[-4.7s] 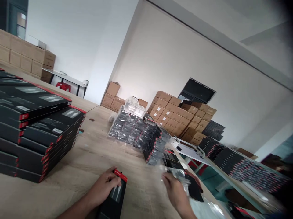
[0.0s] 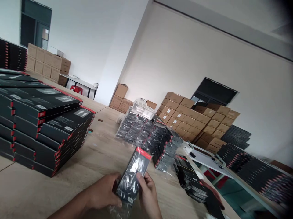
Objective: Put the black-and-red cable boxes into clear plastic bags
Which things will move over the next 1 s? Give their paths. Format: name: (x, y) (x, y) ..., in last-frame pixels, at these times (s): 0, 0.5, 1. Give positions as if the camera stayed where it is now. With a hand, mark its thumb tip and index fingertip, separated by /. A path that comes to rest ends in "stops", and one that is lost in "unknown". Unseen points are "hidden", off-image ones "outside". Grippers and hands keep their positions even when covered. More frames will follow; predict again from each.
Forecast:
black-and-red cable box: (134, 176) (135, 176) (126, 162)
clear plastic bag: (132, 181) (132, 183) (126, 168)
left hand: (119, 205)/(126, 187) (127, 203)/(126, 198) (122, 184)/(125, 187)
right hand: (138, 171)/(135, 167) (139, 170)/(136, 168) (125, 176)/(135, 166)

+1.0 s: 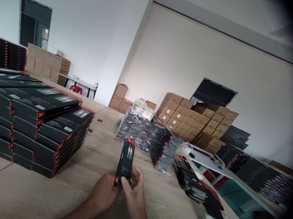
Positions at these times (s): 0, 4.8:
black-and-red cable box: (125, 163) (154, 173)
clear plastic bag: (125, 169) (155, 180)
black-and-red cable box: (69, 122) (79, 135)
right hand: (124, 176)/(134, 167) (87, 156)/(77, 137)

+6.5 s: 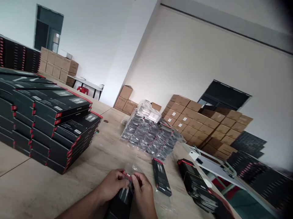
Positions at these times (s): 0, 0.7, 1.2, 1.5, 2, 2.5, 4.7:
black-and-red cable box: (121, 200) (118, 207) (119, 209) (117, 207) (118, 206) (120, 203) (132, 185)
clear plastic bag: (131, 173) (130, 178) (139, 178) (134, 177) (135, 175) (136, 174) (133, 183)
left hand: (129, 185)/(126, 189) (127, 189)/(123, 192) (126, 198)/(129, 180) (125, 194)/(129, 183) (124, 192)/(127, 177) (127, 186)/(132, 185) (125, 198)/(131, 189)
right hand: (134, 176)/(131, 177) (135, 185)/(135, 187) (139, 180)/(140, 185) (136, 182)/(135, 187) (136, 180)/(133, 182) (141, 181)/(141, 188) (130, 196)/(131, 179)

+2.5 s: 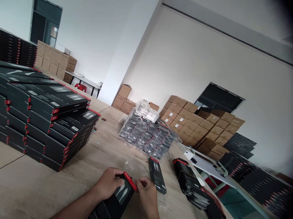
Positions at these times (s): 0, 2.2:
black-and-red cable box: (116, 198) (129, 182)
clear plastic bag: (133, 170) (130, 180)
left hand: (123, 182)/(129, 181) (121, 193)/(127, 185)
right hand: (137, 178)/(137, 184) (127, 192)/(127, 175)

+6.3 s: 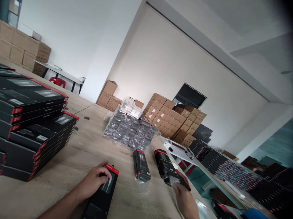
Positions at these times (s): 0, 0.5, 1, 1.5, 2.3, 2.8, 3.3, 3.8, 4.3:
black-and-red cable box: (102, 193) (99, 194) (98, 194) (99, 196) (97, 199) (96, 200) (96, 197) (98, 192) (100, 189)
clear plastic bag: hidden (111, 168) (114, 164) (117, 167) (116, 166) (118, 166) (117, 165) (113, 163) (116, 159)
left hand: (109, 178)/(111, 178) (109, 178)/(105, 183) (110, 175)/(106, 180) (104, 181)/(112, 171) (103, 187)/(110, 165) (102, 186)/(107, 163) (102, 182)/(111, 179) (103, 176)/(111, 171) (104, 172)/(111, 165)

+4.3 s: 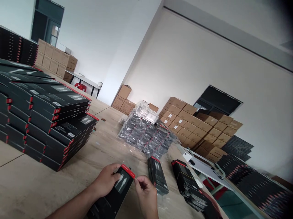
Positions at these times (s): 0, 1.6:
black-and-red cable box: (114, 193) (126, 186)
clear plastic bag: (130, 164) (127, 186)
right hand: (135, 178)/(135, 184) (131, 187)/(130, 177)

